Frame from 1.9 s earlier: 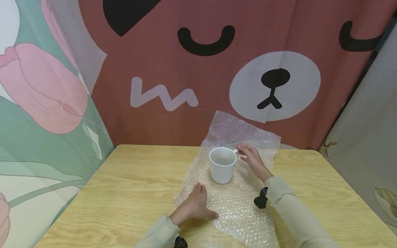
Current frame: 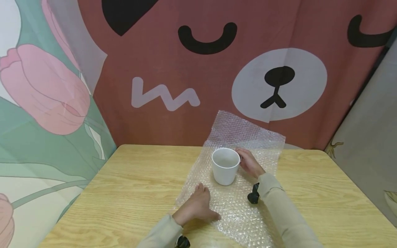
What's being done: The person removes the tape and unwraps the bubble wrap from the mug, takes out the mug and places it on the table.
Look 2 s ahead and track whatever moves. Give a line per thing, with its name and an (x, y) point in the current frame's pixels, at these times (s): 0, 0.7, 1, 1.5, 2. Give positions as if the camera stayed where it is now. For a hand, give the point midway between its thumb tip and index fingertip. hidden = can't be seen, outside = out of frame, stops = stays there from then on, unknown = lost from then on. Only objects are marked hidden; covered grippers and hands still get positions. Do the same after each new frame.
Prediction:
white ceramic mug: (225, 167) (224, 167) (223, 167) (223, 167) (233, 163)

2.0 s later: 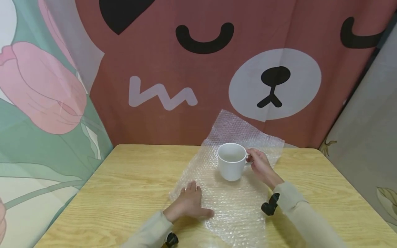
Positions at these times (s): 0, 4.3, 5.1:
white ceramic mug: (232, 162) (303, 167) (300, 164)
clear bubble wrap sheet: (230, 185) (223, 174) (226, 173)
left hand: (207, 200) (180, 193) (182, 196)
right hand: (248, 152) (327, 167) (321, 162)

